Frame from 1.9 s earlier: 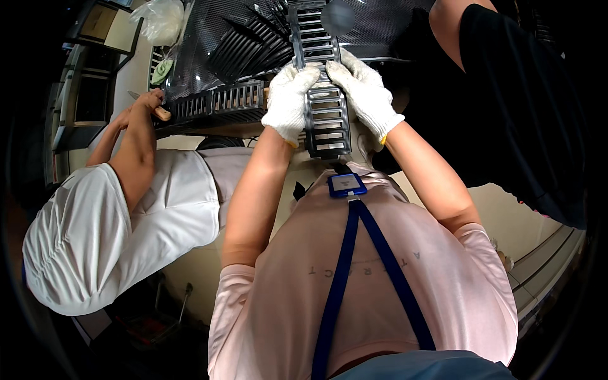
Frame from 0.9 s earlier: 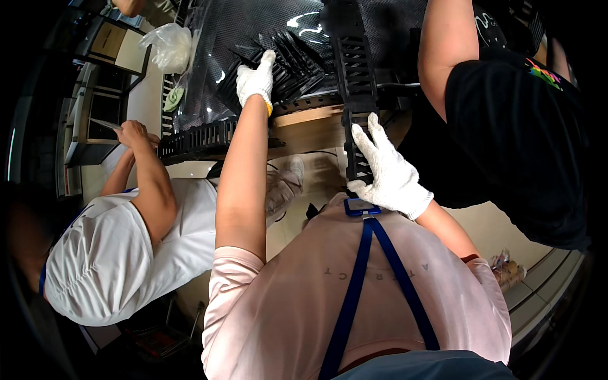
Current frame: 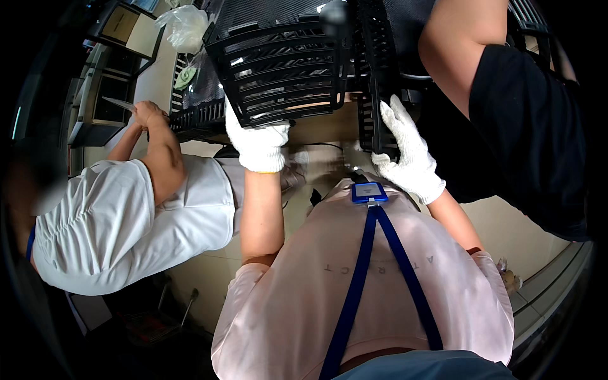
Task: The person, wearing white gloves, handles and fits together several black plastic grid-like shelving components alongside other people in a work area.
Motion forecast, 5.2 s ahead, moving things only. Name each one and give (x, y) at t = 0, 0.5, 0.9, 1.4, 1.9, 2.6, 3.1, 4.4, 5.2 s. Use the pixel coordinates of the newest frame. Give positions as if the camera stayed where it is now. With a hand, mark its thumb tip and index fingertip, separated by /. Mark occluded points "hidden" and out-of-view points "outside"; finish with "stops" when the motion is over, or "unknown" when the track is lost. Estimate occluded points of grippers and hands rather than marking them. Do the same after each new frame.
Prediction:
long black plastic grid assembly: (374, 52) (361, 75) (335, 68) (333, 62) (333, 53) (337, 55) (331, 60) (351, 68) (349, 71)
L-shaped black plastic grid piece: (280, 71) (291, 140) (292, 129) (286, 135) (351, 181) (338, 158) (353, 166) (378, 157) (364, 172)
left hand: (226, 93)/(239, 72) (224, 126)/(246, 104) (234, 120)/(252, 101) (248, 118)/(264, 93) (289, 100)/(319, 78) (307, 137)/(313, 128) (341, 85)/(343, 92) (350, 92)/(361, 95) (338, 85)/(353, 89)
right hand: (382, 153)/(383, 106) (360, 138)/(377, 87) (350, 111)/(351, 67) (362, 98)/(357, 64) (358, 104)/(359, 68) (356, 111)/(352, 67) (358, 116)/(348, 69) (420, 124)/(402, 129) (427, 130)/(413, 134)

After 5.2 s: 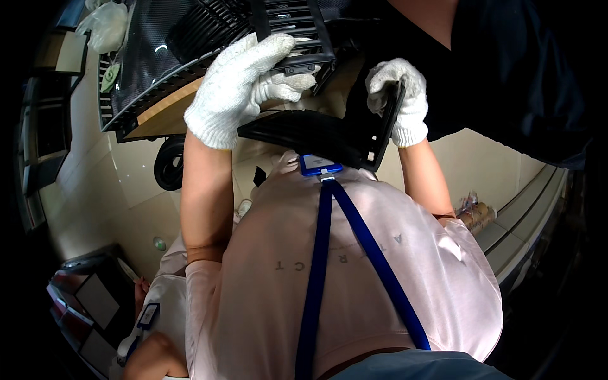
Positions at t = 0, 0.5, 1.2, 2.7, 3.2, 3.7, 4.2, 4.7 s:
long black plastic grid assembly: (290, 21) (282, 7) (288, 8) (272, 14) (265, 11) (260, 5) (270, 11) (275, 8)
L-shaped black plastic grid piece: (328, 136) (357, 109) (323, 110) (303, 128) (308, 107) (333, 104) (303, 117) (308, 101)
left hand: (277, 38)/(296, 41) (270, 33)/(295, 33) (282, 37)/(298, 39) (262, 35)/(266, 48) (247, 25)/(255, 32) (213, 25)/(242, 32) (211, 62)/(236, 73) (235, 65)/(259, 67)
right hand: (393, 76)/(374, 82) (403, 70)/(402, 64) (352, 99)/(343, 76) (304, 87)/(323, 52) (307, 162)/(302, 137) (332, 136)/(345, 90) (309, 161)/(305, 151) (305, 142)/(310, 139)

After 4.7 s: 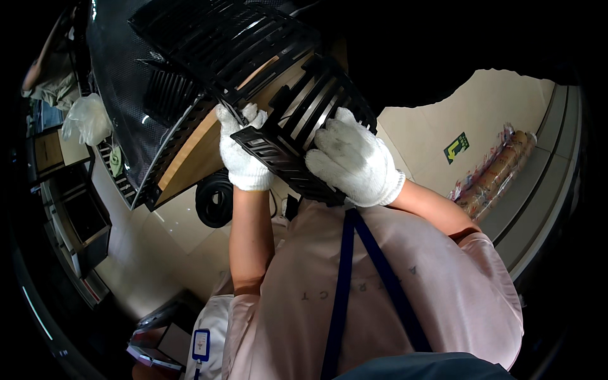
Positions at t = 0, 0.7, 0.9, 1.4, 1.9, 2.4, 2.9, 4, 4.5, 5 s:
long black plastic grid assembly: (223, 38) (229, 43) (227, 42) (227, 48) (236, 62) (233, 56) (235, 50) (218, 48) (213, 54) (216, 56)
L-shaped black plastic grid piece: (302, 123) (310, 121) (308, 117) (300, 134) (304, 143) (304, 135) (300, 123) (295, 120) (291, 122) (290, 122)
left hand: (218, 111)/(241, 104) (226, 110)/(252, 96) (223, 104)/(249, 94) (217, 113)/(236, 101) (220, 126)/(234, 115) (222, 117)/(235, 104) (222, 117)/(244, 101) (237, 106)/(223, 98) (236, 110)/(219, 104) (235, 105)/(218, 103)
right hand: (317, 168)/(321, 163) (320, 166)/(318, 160) (315, 167)/(311, 158) (325, 87)/(319, 100) (329, 102)/(315, 105) (324, 90)/(310, 94) (306, 45)/(291, 59) (292, 54)/(282, 71) (292, 58)/(284, 77) (280, 46)/(272, 61)

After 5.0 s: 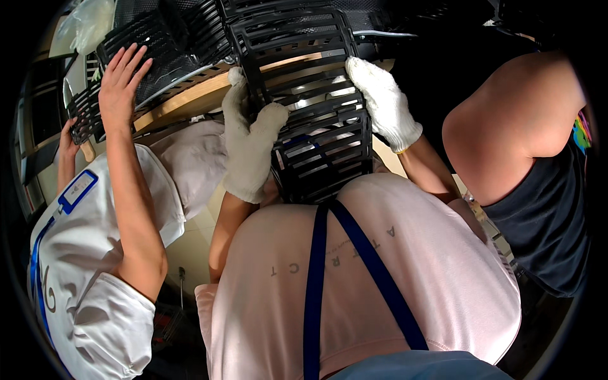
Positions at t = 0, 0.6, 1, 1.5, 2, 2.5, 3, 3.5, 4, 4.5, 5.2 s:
long black plastic grid assembly: (283, 28) (292, 38) (287, 44) (267, 15) (262, 25) (248, 13) outside outside outside (241, 16) (315, 94)
L-shaped black plastic grid piece: (321, 147) (327, 156) (324, 173) (324, 169) (320, 167) (320, 157) (351, 120) (382, 163) (385, 178) (411, 169) (423, 142)
left hand: (279, 105)/(252, 79) (288, 108)/(260, 83) (270, 125)/(228, 85) (384, 87)/(352, 69) (378, 90)/(352, 78) (386, 69)/(349, 52) (440, 43)/(371, 4) (459, 77)/(404, 35) (457, 108)/(413, 66) (488, 51)/(437, 14) (518, 74)/(460, 5)
right hand: (355, 62)/(333, 66) (358, 80)/(339, 86) (350, 149)/(335, 145) (351, 144)/(338, 145) (340, 144)/(334, 142) (357, 186)/(343, 169) (391, 140)/(393, 126) (422, 191)/(427, 171) (417, 203)/(425, 186) (460, 207)/(460, 177) (391, 194)/(408, 179)

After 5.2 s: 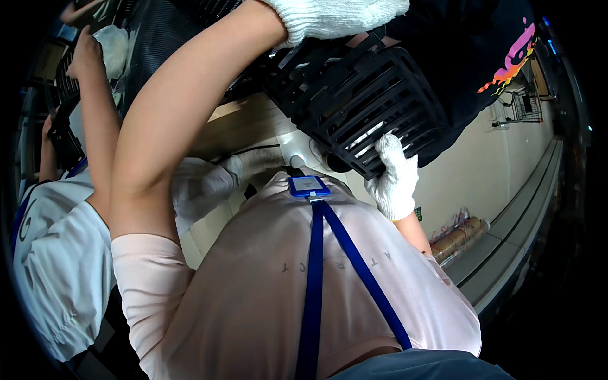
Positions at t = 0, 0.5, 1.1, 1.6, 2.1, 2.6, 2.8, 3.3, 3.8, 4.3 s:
long black plastic grid assembly: (280, 57) (249, 15) (234, 30) (247, 44) (257, 61) (251, 61) (249, 57) (250, 60) (275, 83) (250, 52)
L-shaped black plastic grid piece: (372, 106) (358, 71) (313, 82) (316, 126) (310, 137) (296, 138) (293, 141) (291, 144) (298, 133) (286, 136)
left hand: outside outside (209, 69)/(230, 62) (256, 61)/(264, 53) (275, 94)/(284, 81) (267, 100)/(271, 96) (265, 99)/(268, 93) (266, 107)/(269, 97) (267, 79)/(270, 71) (252, 81)/(271, 79)
right hand: (361, 162)/(371, 141) (365, 124)/(358, 101) (341, 108)/(322, 95) (347, 123)/(319, 128) (333, 132)/(317, 134) (306, 101)/(309, 80) (281, 98)/(285, 84) (280, 93)/(279, 86) (284, 33)/(250, 58) (280, 46)/(257, 57)

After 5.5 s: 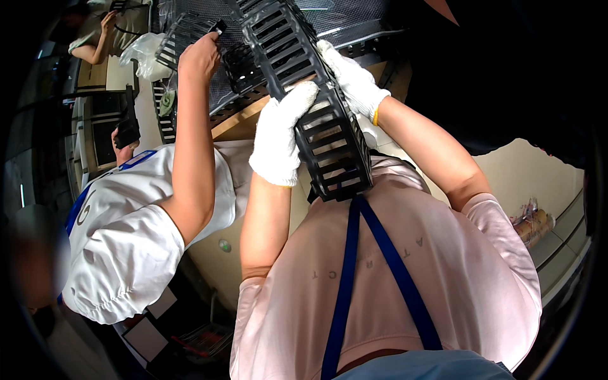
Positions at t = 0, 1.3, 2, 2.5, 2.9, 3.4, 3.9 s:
long black plastic grid assembly: (275, 33) (290, 13) outside outside outside outside outside
L-shaped black plastic grid piece: (333, 147) (357, 150) (352, 89) (283, 38) (284, 38) (279, 35) (280, 33)
left hand: (305, 92)/(314, 84) (321, 87)/(343, 85) (342, 43)/(342, 50) outside (267, 20)/(258, 15) (254, 63)/(249, 57) (257, 59)/(254, 54)
right hand: (323, 46)/(311, 54) (343, 95)/(333, 73) (348, 56)/(346, 24) (309, 62)/(316, 23) (309, 40)/(302, 23) (309, 43)/(303, 27) (313, 48)/(306, 27)

